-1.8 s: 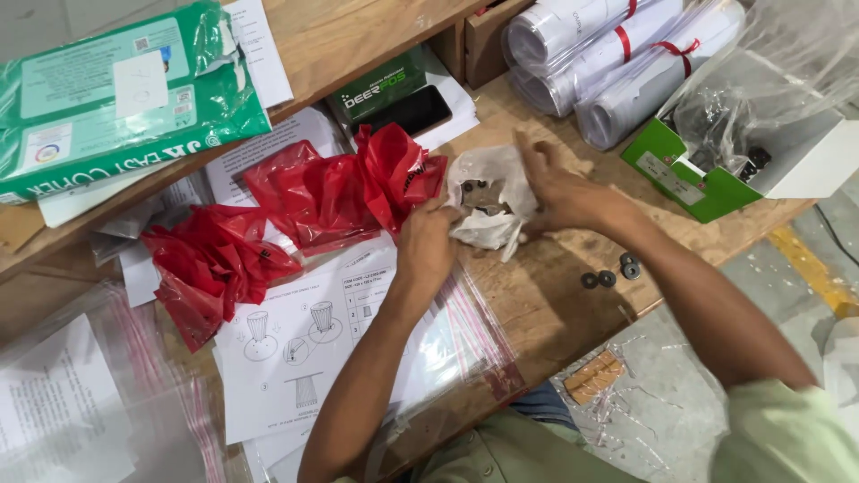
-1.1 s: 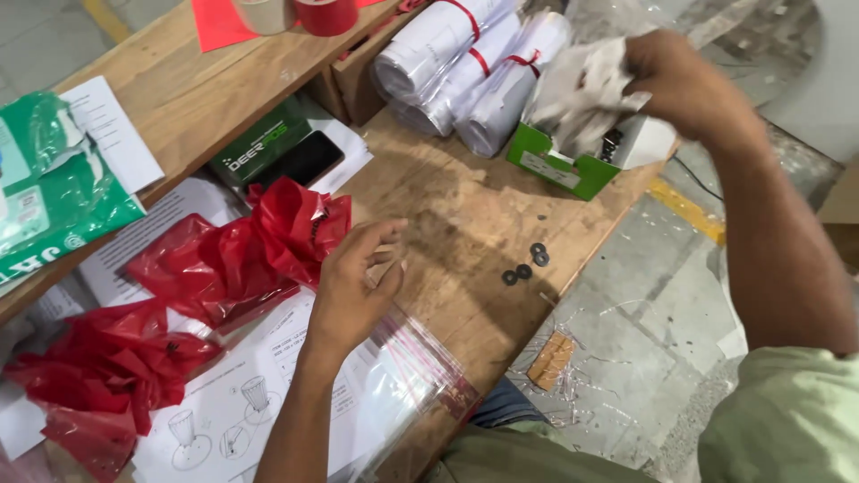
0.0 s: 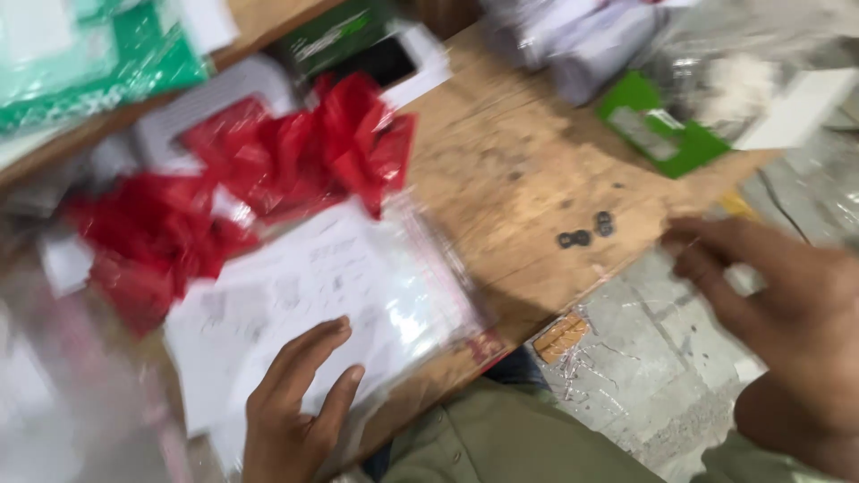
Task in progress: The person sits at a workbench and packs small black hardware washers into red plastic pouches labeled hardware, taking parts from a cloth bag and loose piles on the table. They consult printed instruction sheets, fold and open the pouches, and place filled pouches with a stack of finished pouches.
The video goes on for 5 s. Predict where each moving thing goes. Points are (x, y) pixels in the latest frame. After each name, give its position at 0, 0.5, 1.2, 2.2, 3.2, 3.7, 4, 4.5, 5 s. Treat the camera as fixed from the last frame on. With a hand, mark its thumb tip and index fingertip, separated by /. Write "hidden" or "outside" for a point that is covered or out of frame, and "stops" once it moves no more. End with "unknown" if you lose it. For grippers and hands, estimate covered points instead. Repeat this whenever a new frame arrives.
bunch of black washers: (588, 232) (588, 232) (603, 225) (596, 236) (588, 247) outside hidden hidden hidden
large clear plastic bag: (738, 40) (738, 40) (738, 40) (738, 40) (738, 40) (738, 40) (738, 40) (738, 40) (823, 76)
left hand: (356, 369)/(345, 330) (320, 411)/(309, 393) (349, 374)/(350, 365) (352, 378)/(351, 363) (342, 378)/(339, 371) unknown
right hand: (687, 251)/(687, 211) (410, 337)/(393, 317) (616, 231)/(621, 207) (600, 240)/(599, 215) (578, 255)/(578, 237) outside (833, 29)/(804, 15) (740, 42)/(728, 20) (738, 49)/(726, 37)

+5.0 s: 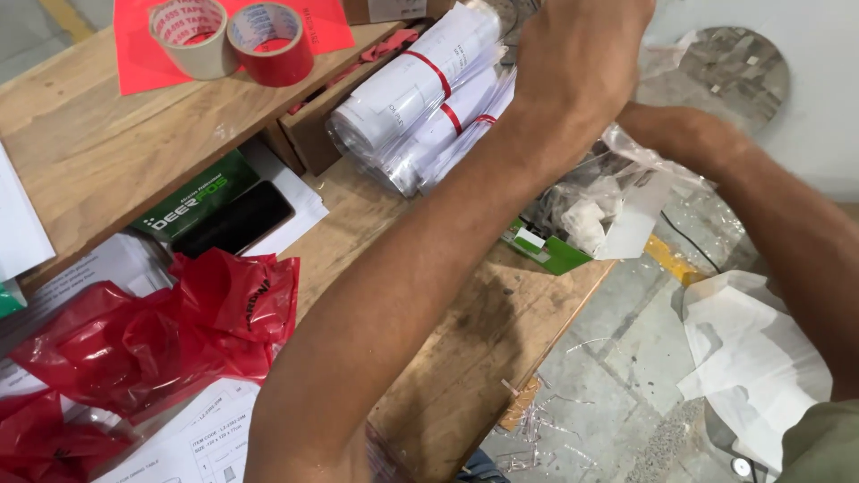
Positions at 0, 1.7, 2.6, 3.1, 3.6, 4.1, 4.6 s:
left hand: (625, 26)/(626, 17) outside outside outside outside outside outside

